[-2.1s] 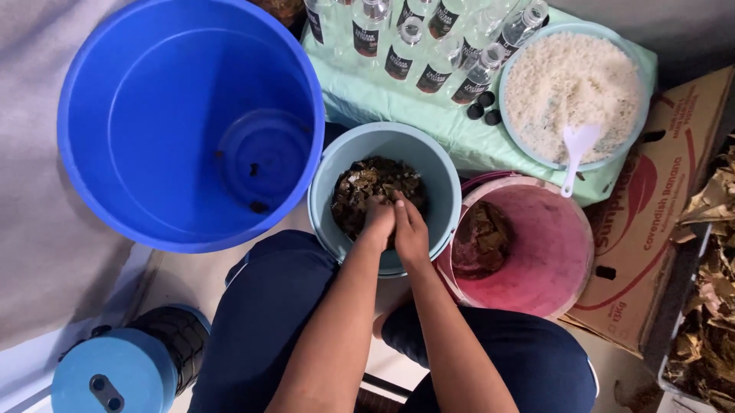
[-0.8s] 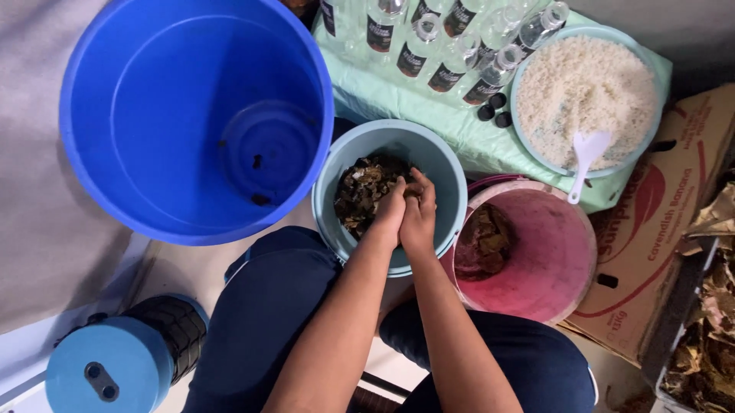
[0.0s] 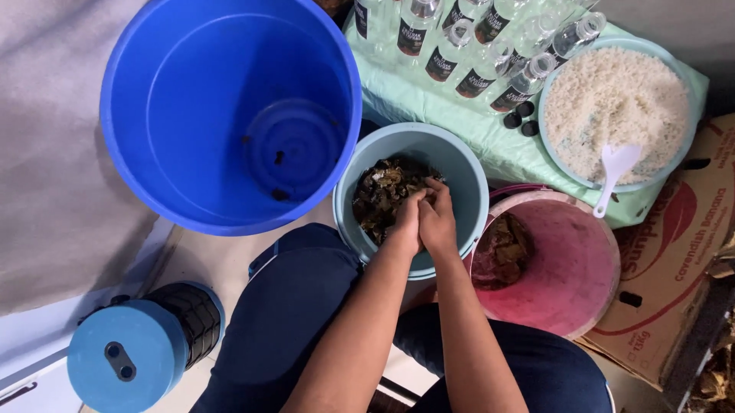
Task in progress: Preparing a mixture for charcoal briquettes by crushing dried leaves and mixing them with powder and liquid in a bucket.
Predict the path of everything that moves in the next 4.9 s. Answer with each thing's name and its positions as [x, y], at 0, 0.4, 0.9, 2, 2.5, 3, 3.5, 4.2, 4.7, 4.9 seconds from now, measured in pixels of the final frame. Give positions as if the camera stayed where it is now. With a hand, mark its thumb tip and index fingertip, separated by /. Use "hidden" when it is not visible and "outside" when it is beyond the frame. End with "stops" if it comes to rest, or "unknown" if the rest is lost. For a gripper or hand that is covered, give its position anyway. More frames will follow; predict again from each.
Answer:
small brown dried leaf: hidden hidden hidden hidden hidden hidden hidden hidden outside [716, 283]
left hand: [414, 180]/[432, 198] [408, 183]/[422, 196] [415, 177]/[425, 193] [413, 187]/[415, 190] [419, 194]/[421, 194] [424, 194]/[424, 198] [423, 204]/[421, 203] [429, 219]/[431, 220] [441, 216]/[442, 215] [461, 207]/[466, 211]
right hand: [427, 203]/[427, 183] [433, 197]/[426, 185] [429, 202]/[413, 195] [402, 203]/[396, 184] [420, 202]/[427, 183] [437, 211]/[451, 187] [475, 210]/[483, 205] outside outside [641, 259]/[643, 246]

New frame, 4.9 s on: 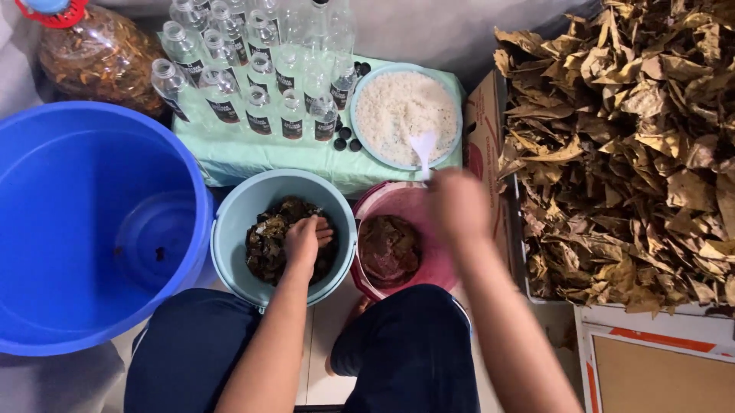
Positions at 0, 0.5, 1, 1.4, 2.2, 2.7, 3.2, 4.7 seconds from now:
small brown dried leaf: [486, 195] [321, 208] hidden hidden hidden hidden hidden hidden
yellowish dried leaf: hidden hidden hidden hidden [599, 179] [535, 169] [297, 208] hidden
left hand: [315, 216]/[325, 219] [313, 215]/[316, 214] [304, 227]/[317, 228] [299, 220]/[308, 235] [301, 222]/[309, 236] [303, 221]/[310, 234] [280, 192]/[314, 202] [308, 224]/[313, 221]
right hand: [433, 198]/[432, 189] [362, 231]/[358, 222] [646, 196]/[693, 190] [649, 192]/[659, 185] [627, 193]/[642, 192] [554, 167]/[559, 175] [307, 220]/[304, 214] [309, 230]/[307, 232]

